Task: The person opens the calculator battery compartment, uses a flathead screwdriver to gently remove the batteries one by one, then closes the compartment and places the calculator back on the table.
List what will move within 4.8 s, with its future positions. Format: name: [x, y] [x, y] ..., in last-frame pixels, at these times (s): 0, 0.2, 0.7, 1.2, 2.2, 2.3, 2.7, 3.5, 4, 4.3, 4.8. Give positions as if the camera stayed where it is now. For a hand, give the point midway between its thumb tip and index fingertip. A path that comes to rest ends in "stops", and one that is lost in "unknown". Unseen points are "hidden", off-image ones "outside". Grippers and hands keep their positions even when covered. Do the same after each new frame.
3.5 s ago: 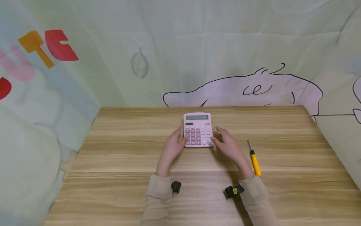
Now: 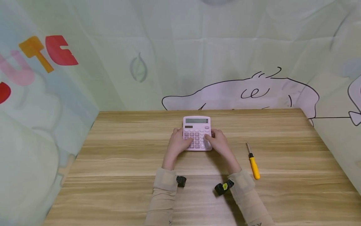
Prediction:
left hand: [183, 133] [183, 133] [182, 131] [181, 129] [179, 129] [179, 129] [179, 128] [178, 127] [179, 126] stops
right hand: [200, 132] [200, 132] [201, 131] [201, 130] [201, 129] [201, 129] [202, 129] [202, 127] [204, 123] stops

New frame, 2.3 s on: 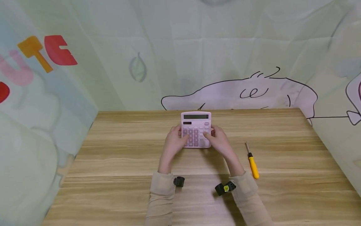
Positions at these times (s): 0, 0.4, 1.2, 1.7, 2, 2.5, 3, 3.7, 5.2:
right hand: [200, 129] [201, 128] [202, 127] [203, 123] [204, 123] [206, 123] [207, 124] [206, 125] [204, 128]

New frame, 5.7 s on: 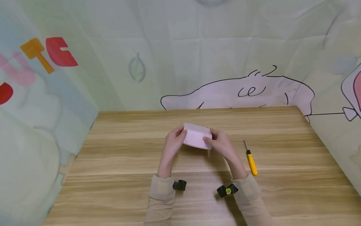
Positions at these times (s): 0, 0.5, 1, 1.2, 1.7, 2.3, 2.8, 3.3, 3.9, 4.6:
left hand: [179, 128] [179, 129] [179, 133] [179, 134] [178, 136] [179, 136] [179, 137] [180, 138] [180, 137] [183, 137]

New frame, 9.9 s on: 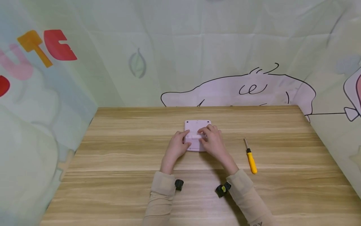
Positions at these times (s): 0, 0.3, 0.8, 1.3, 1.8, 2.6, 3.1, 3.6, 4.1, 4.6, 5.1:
pink battery cover: [197, 136] [197, 136] [197, 137] [197, 136] [197, 136] [197, 134] [197, 134] [199, 134] [202, 135] [205, 136] [209, 137]
right hand: [192, 136] [192, 135] [191, 135] [191, 135] [191, 134] [191, 134] [192, 134] [194, 134] [197, 135] [199, 136] [203, 137]

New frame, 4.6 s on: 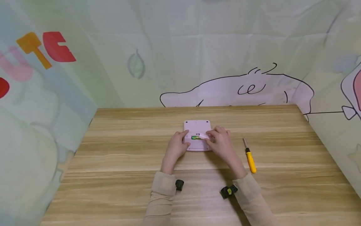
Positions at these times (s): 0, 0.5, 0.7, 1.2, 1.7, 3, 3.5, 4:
pink battery cover: [204, 136] [208, 137] [210, 137] [213, 137] [217, 138] [220, 140] stops
right hand: [199, 136] [202, 137] [204, 137] [207, 137] [212, 137] [215, 140] stops

